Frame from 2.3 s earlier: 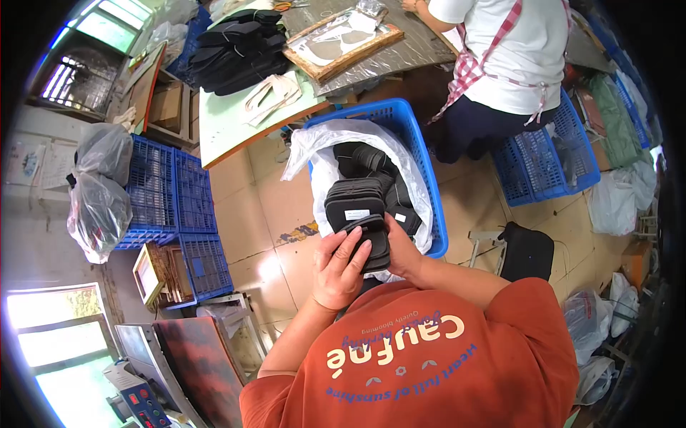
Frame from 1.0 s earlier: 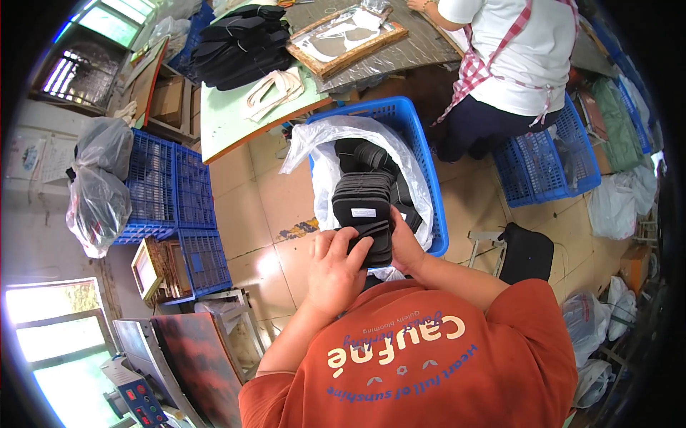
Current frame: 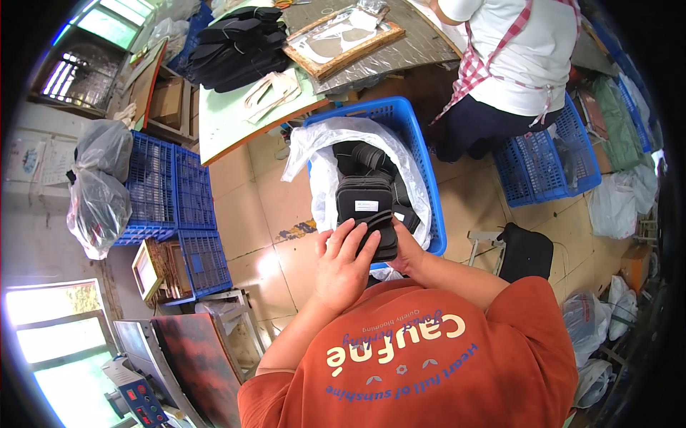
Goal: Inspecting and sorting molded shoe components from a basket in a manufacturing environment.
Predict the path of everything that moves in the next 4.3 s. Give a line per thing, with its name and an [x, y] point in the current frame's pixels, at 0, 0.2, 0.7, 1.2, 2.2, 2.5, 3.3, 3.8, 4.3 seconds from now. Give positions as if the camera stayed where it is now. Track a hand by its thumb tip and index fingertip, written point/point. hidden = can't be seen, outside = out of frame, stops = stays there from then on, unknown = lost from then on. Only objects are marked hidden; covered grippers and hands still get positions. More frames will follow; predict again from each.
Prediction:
bundle of black shoe pads: [366, 214] [367, 214] [365, 215] [361, 216] [355, 220] [346, 214] [377, 222] [370, 210] [370, 210]
left hand: [360, 260]/[376, 236] [361, 260]/[376, 238] [362, 261]/[374, 244] [355, 260]/[370, 245] [344, 251]/[352, 242] [337, 252]/[346, 243] [355, 230]/[353, 228] [360, 217]/[348, 196] [342, 215]/[337, 200]
right hand: [377, 217]/[361, 209] [375, 218]/[360, 210] [372, 219]/[360, 210] [368, 223]/[357, 213] [364, 249]/[355, 232] [359, 251]/[349, 236] [397, 258]/[398, 227] [391, 252]/[387, 232] [359, 244]/[372, 220]

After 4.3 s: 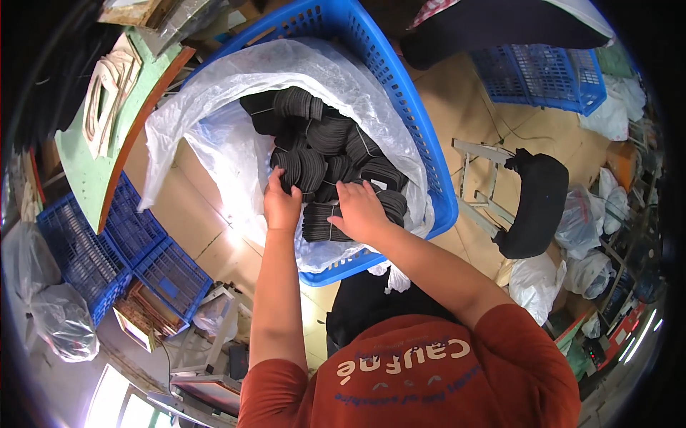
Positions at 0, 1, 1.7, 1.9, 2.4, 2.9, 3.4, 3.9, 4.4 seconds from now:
bundle of black shoe pads: [300, 171] [328, 283] [350, 339] [347, 392] [356, 390] [344, 361] [342, 346] [339, 346] [333, 362]
left hand: [292, 188]/[277, 169] [279, 263]/[284, 218] [397, 368]/[385, 349] [398, 408]/[323, 397] [402, 402]/[361, 399] [371, 379]/[364, 381] [354, 375]/[369, 378] [359, 383]/[379, 391] [359, 389]/[380, 390]
right hand: [331, 223]/[336, 182] [350, 295]/[361, 209] [358, 271]/[348, 222] [349, 317]/[350, 258] [346, 322]/[345, 262] [368, 275]/[329, 258] [373, 265]/[327, 255] [360, 272]/[324, 257] [377, 293]/[319, 307]

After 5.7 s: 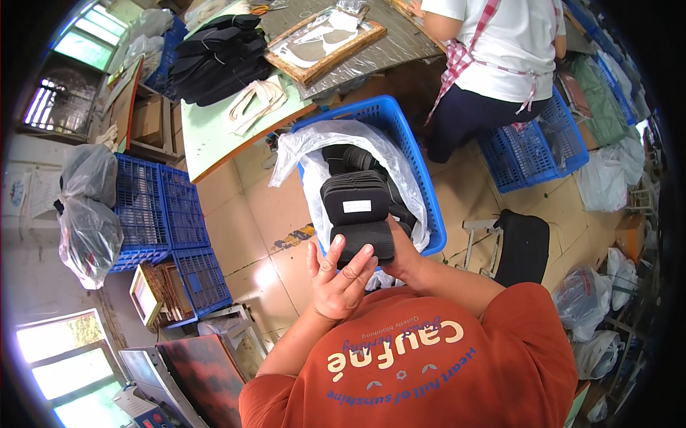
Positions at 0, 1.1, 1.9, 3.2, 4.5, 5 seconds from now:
bundle of black shoe pads: [358, 214] [368, 257] [364, 275] hidden hidden hidden
bundle of black shoe pads: hidden [366, 210] [362, 219] [376, 235] [375, 220] [376, 218]
left hand: [361, 269]/[370, 265] [362, 235]/[358, 231] [363, 223]/[360, 219] [395, 273]/[380, 223] [388, 269]/[388, 232] [384, 266]/[389, 232]
right hand: [366, 221]/[356, 207] [376, 275]/[371, 242] [377, 215]/[383, 218] [376, 245]/[388, 206] [379, 235]/[378, 210] [379, 231]/[376, 208]

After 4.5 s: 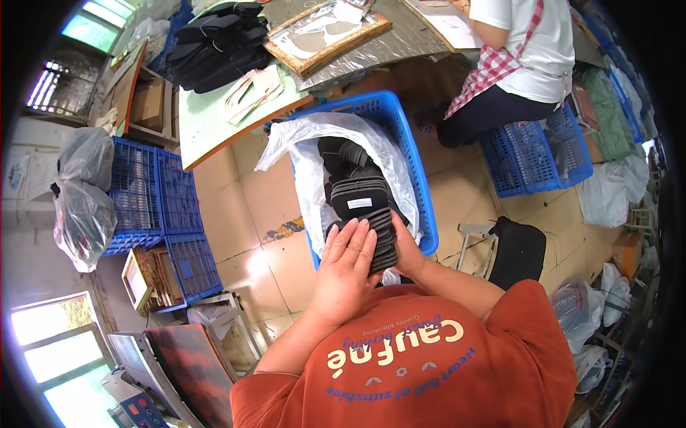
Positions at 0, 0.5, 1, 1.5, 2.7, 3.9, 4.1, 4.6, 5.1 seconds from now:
left hand: [373, 271]/[374, 234] [368, 268]/[375, 234] [366, 266]/[374, 239] [367, 262]/[375, 241] [363, 263]/[376, 252] [361, 265]/[375, 253] [360, 268]/[373, 256] [359, 271]/[370, 262] [342, 257]/[349, 252]
right hand: [366, 236]/[368, 209] [366, 231]/[366, 207] [368, 230]/[368, 205] [367, 228]/[367, 204] [365, 221]/[359, 203] [368, 218]/[367, 202] [367, 220]/[361, 205] [364, 230]/[359, 215] [366, 255]/[363, 229]

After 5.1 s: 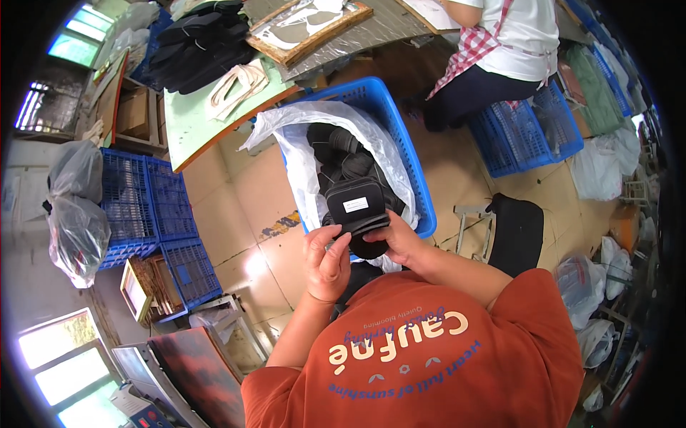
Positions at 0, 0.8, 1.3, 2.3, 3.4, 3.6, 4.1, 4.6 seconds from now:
bundle of black shoe pads: [358, 212] [360, 204] [344, 220] [344, 220] hidden hidden hidden hidden
bundle of black shoe pads: [358, 165] [358, 165] [358, 165] [355, 171] [372, 184] [376, 203] [376, 206] [380, 200]
left hand: [341, 242]/[348, 235] [315, 213]/[316, 207] [334, 196]/[330, 186] [344, 207]/[339, 202] [372, 222]/[364, 173] [399, 259]/[378, 194] [389, 262]/[394, 213] [388, 254]/[397, 216]
right hand: [365, 239]/[360, 213] [368, 230]/[380, 190] [342, 203]/[337, 187] [358, 188]/[348, 161] [384, 230]/[402, 179] [383, 231]/[401, 182] [393, 227]/[397, 189] [396, 217]/[395, 188]

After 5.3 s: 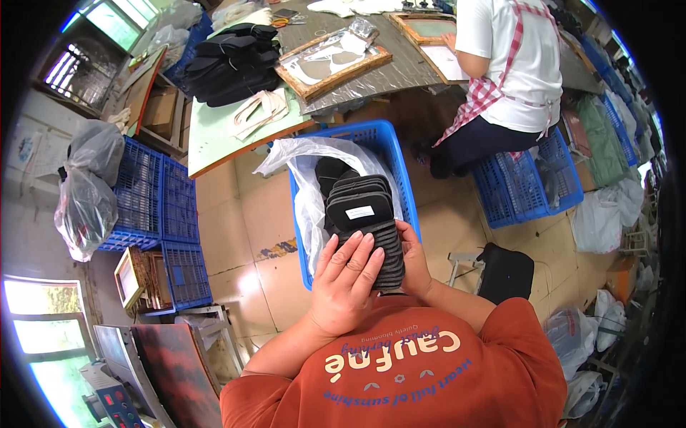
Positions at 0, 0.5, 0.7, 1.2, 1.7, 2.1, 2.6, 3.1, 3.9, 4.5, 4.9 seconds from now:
bundle of black shoe pads: [364, 227] [363, 224] [360, 222] [358, 222] [358, 220] [359, 221] [357, 222] [336, 223] [346, 237] [345, 238] hidden
bundle of black shoe pads: [370, 202] [370, 202] [370, 202] [370, 202] [370, 202] [370, 202] [370, 202] [370, 202] [370, 202] [362, 201] [347, 177]
left hand: [369, 283]/[378, 251] [367, 282]/[378, 255] [365, 280]/[377, 256] [361, 275]/[376, 262] [363, 276]/[375, 267] [363, 280]/[376, 272] [362, 280]/[371, 276] [341, 275]/[345, 276] [345, 246]/[341, 236] [343, 235]/[339, 229] [342, 232]/[341, 200]
right hand: [379, 246]/[383, 221] [388, 232]/[381, 218] [386, 231]/[379, 217] stops

